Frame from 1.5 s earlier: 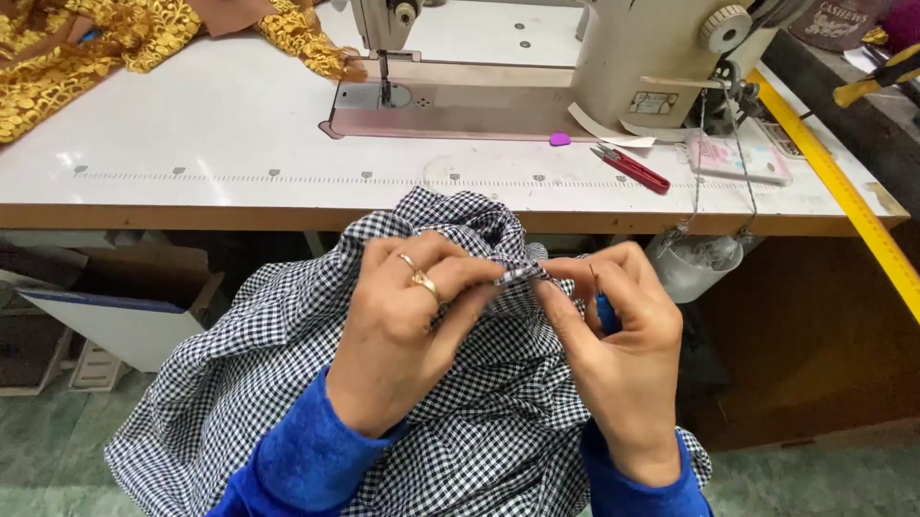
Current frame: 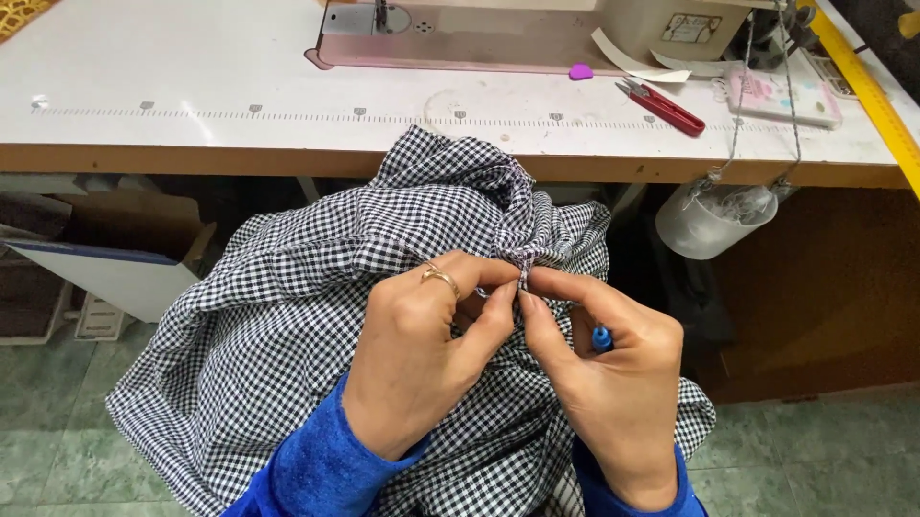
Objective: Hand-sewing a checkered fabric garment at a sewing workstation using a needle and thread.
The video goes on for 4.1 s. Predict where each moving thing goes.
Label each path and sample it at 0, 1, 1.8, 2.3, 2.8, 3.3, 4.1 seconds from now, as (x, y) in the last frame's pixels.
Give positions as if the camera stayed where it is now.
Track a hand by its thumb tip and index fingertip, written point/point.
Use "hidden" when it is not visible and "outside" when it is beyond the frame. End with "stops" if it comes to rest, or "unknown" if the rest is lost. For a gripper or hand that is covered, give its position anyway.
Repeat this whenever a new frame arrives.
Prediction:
black and white checkered garment: (395, 330) (398, 329) (397, 314) (397, 316) (394, 317) (393, 310) (388, 308)
blue seam ripper: (601, 339) (625, 331) (631, 314) (614, 318) (616, 310) hidden hidden
left hand: (510, 289)/(513, 279) (485, 278)/(487, 281) (549, 305)/(537, 284) (529, 299)/(520, 296) (529, 294)/(531, 301) (522, 286)/(525, 298) (521, 291)/(520, 304)
right hand: (526, 298)/(529, 277) (561, 294)/(558, 296) (568, 286)/(566, 294) (558, 297)/(558, 312) (573, 287)/(570, 277) (553, 316)/(546, 270) (551, 313)/(542, 278)

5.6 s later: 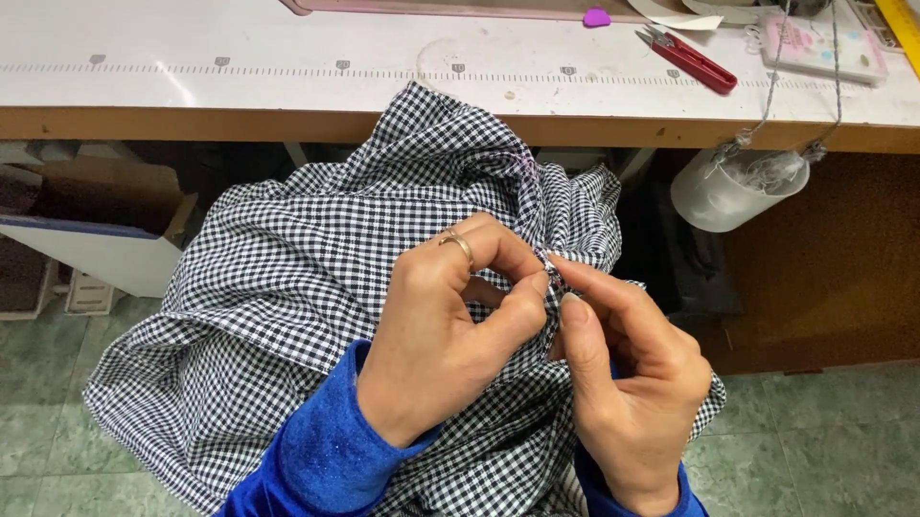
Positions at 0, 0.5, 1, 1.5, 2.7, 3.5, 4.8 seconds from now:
left hand: (536, 282)/(536, 297) (554, 288)/(544, 303) (539, 277)/(533, 281) (547, 285)/(537, 295) (535, 286)/(538, 297) stops
right hand: (569, 302)/(559, 268) (572, 290)/(567, 282) (575, 282)/(573, 284) (579, 290)/(581, 293) (587, 305)/(559, 270) (568, 307)/(559, 267) (570, 312)/(564, 281)

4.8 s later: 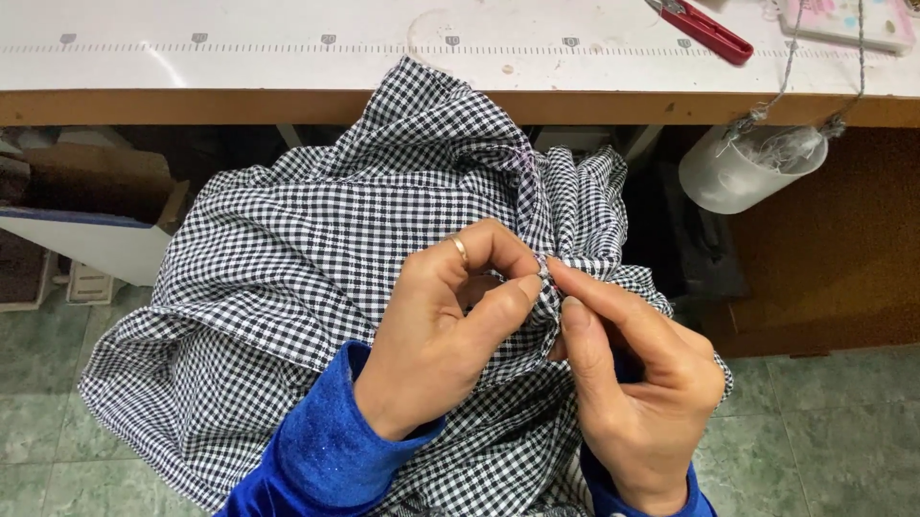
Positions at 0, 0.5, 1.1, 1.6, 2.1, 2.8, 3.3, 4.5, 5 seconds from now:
left hand: (534, 281)/(530, 296) (536, 284)/(532, 296) (533, 281)/(529, 293) (540, 284)/(539, 296) (536, 287)/(539, 300) (543, 294)/(539, 304) (551, 299)/(547, 308) (561, 284)/(548, 273) (536, 281)/(535, 289)
right hand: (568, 303)/(562, 269) (570, 303)/(562, 273) (571, 305)/(561, 267) (574, 302)/(566, 272) (574, 305)/(564, 273) (574, 305)/(565, 280) (580, 302)/(574, 288) (585, 286)/(591, 288) (618, 291)/(596, 249)

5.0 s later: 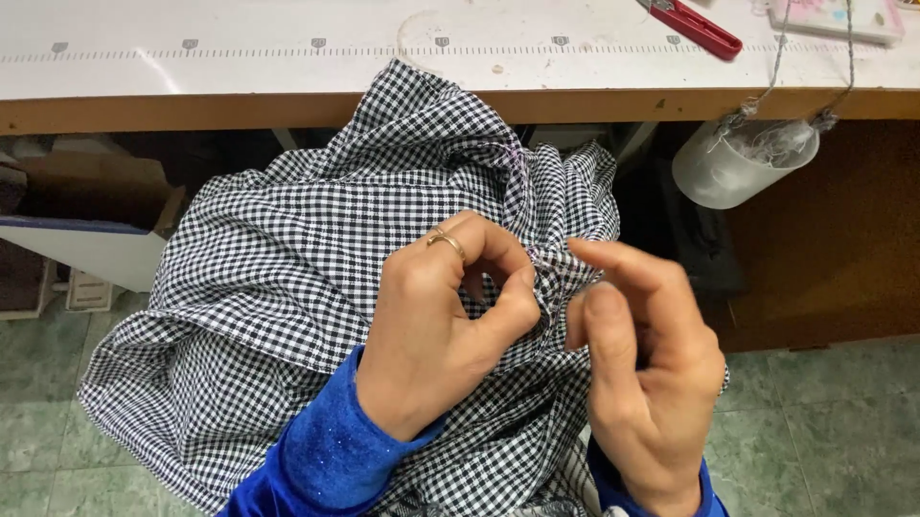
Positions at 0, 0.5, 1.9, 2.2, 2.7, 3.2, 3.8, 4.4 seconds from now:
right hand: (601, 288)/(580, 247) (574, 298)/(555, 259) (573, 297)/(552, 266) stops

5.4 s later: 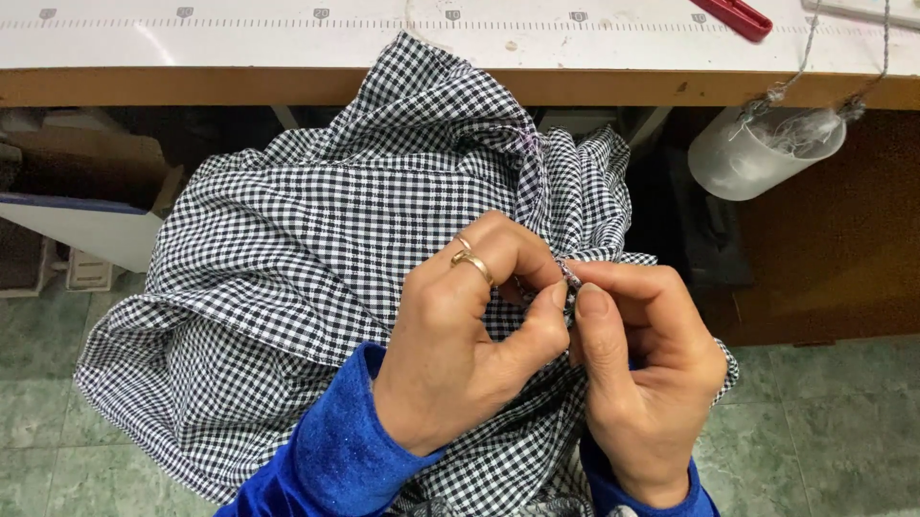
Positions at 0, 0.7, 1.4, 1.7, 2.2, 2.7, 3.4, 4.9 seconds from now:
black and white checkered garment: (374, 277) (379, 275) (418, 288) (417, 283) (402, 280) (395, 274) (394, 277) (402, 275)
blue seam ripper: hidden hidden (705, 334) (698, 338) (703, 340) (709, 329) hidden (720, 346)
left hand: (557, 290)/(546, 298) (576, 291)/(567, 299) (594, 289)/(583, 294) (631, 303)/(597, 285) (619, 290)/(601, 292) (625, 300)/(614, 302) (612, 295)/(609, 297) (634, 309)/(630, 313)
right hand: (590, 290)/(577, 276) (605, 255)/(590, 294) (649, 294)/(649, 294) (640, 302)/(643, 298) (644, 296)/(653, 292) (654, 293)/(658, 304) (674, 330)/(648, 276) (665, 313)/(670, 326)

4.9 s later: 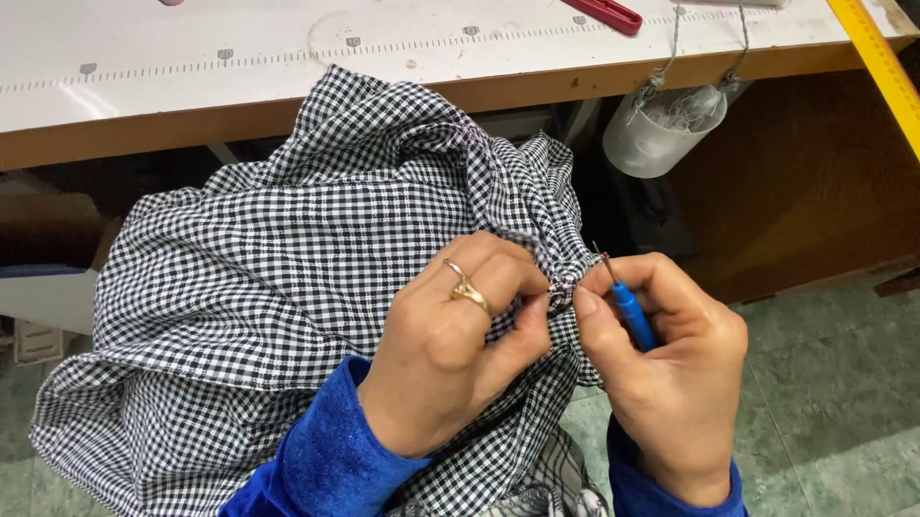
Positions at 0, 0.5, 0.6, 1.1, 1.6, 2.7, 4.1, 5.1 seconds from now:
blue seam ripper: (631, 312) (623, 316) (622, 319) (614, 318) (613, 313) hidden hidden hidden
left hand: (544, 293)/(538, 297) (545, 307)/(537, 291) (536, 300)/(536, 296) (519, 295)/(534, 283) (527, 303)/(530, 295) (520, 281)/(512, 283) (518, 298)/(516, 289) (513, 296)/(511, 291)
right hand: (582, 291)/(588, 302) (574, 300)/(585, 308) (573, 300)/(583, 308) (562, 300)/(572, 308) (565, 296)/(576, 303) (548, 308)/(530, 268) (550, 302)/(531, 272) (551, 306)/(534, 276)

